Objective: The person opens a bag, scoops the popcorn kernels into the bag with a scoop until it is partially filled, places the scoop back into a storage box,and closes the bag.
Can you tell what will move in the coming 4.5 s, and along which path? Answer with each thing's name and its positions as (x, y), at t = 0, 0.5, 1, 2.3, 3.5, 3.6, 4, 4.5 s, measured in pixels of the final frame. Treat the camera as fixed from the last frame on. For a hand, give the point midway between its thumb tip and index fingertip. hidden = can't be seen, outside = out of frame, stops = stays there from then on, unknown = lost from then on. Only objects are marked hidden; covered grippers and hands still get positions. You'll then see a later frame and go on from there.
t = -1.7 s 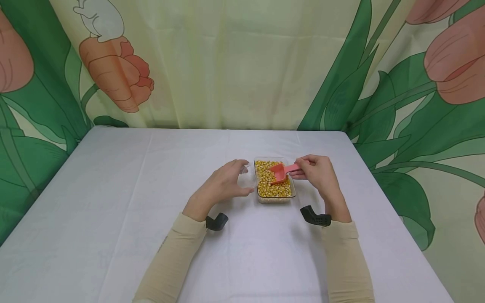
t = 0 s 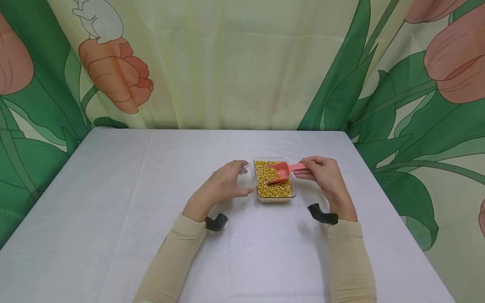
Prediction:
pink plastic scoop: (283, 171) (284, 169) (285, 167) (264, 169) (270, 167) (271, 166) (279, 164) (287, 164)
right hand: (305, 160) (309, 159) (310, 159) (288, 157) (295, 155) (297, 154) (305, 153) (309, 153)

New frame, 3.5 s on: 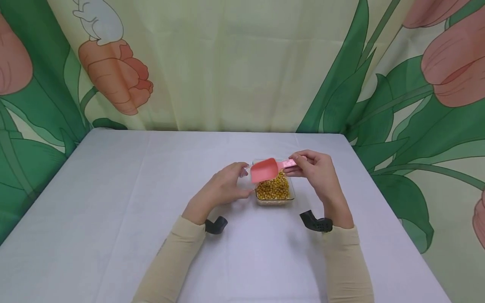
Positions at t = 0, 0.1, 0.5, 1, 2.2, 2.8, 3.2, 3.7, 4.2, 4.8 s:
pink plastic scoop: (269, 169) (270, 168) (278, 166) (286, 166) (284, 170) (281, 172) stops
right hand: (294, 157) (295, 156) (304, 156) (308, 155) (302, 158) (300, 161) stops

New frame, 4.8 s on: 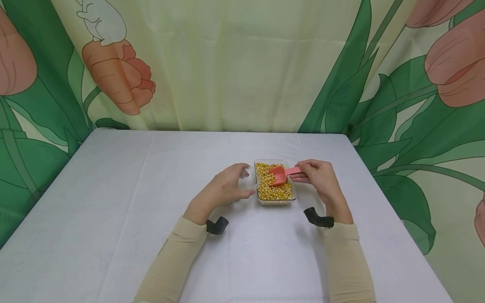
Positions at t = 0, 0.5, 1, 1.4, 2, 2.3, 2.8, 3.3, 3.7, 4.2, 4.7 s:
pink plastic scoop: (281, 174) (282, 173) (283, 171) (284, 170) (285, 168) (282, 167) (274, 170) (270, 170) stops
right hand: (301, 164) (303, 163) (306, 162) (308, 162) (310, 160) (307, 158) (299, 158) (294, 157) stops

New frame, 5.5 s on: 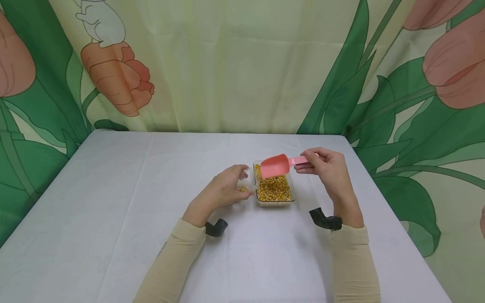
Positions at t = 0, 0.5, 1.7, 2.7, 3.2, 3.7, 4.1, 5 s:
pink plastic scoop: (279, 165) (287, 164) (290, 168) (283, 174) stops
right hand: (306, 154) (312, 154) (307, 158) (300, 162) stops

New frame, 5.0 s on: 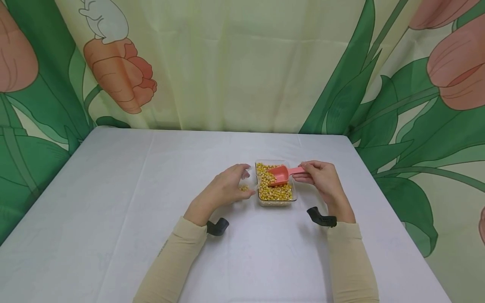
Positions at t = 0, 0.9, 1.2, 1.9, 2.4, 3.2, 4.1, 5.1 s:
pink plastic scoop: (283, 173) (285, 171) (285, 169) (281, 168) (274, 169) (268, 171) (275, 169) (290, 173)
right hand: (305, 163) (308, 162) (309, 161) (304, 158) (298, 158) (292, 159) (302, 156) (314, 157)

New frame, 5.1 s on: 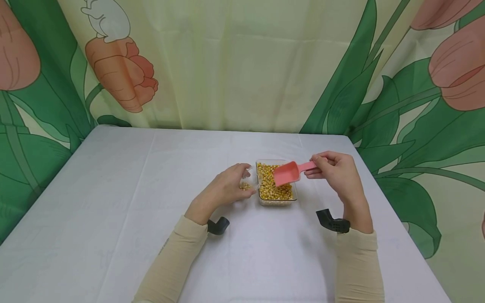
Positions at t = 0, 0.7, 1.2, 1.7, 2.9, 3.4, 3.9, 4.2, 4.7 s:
pink plastic scoop: (291, 173) (296, 177) (297, 179) (292, 180) (285, 182) (285, 182) (286, 180) (287, 179) (288, 175)
right hand: (315, 157) (317, 161) (316, 162) (309, 165) (306, 171) (306, 170) (308, 169) stops

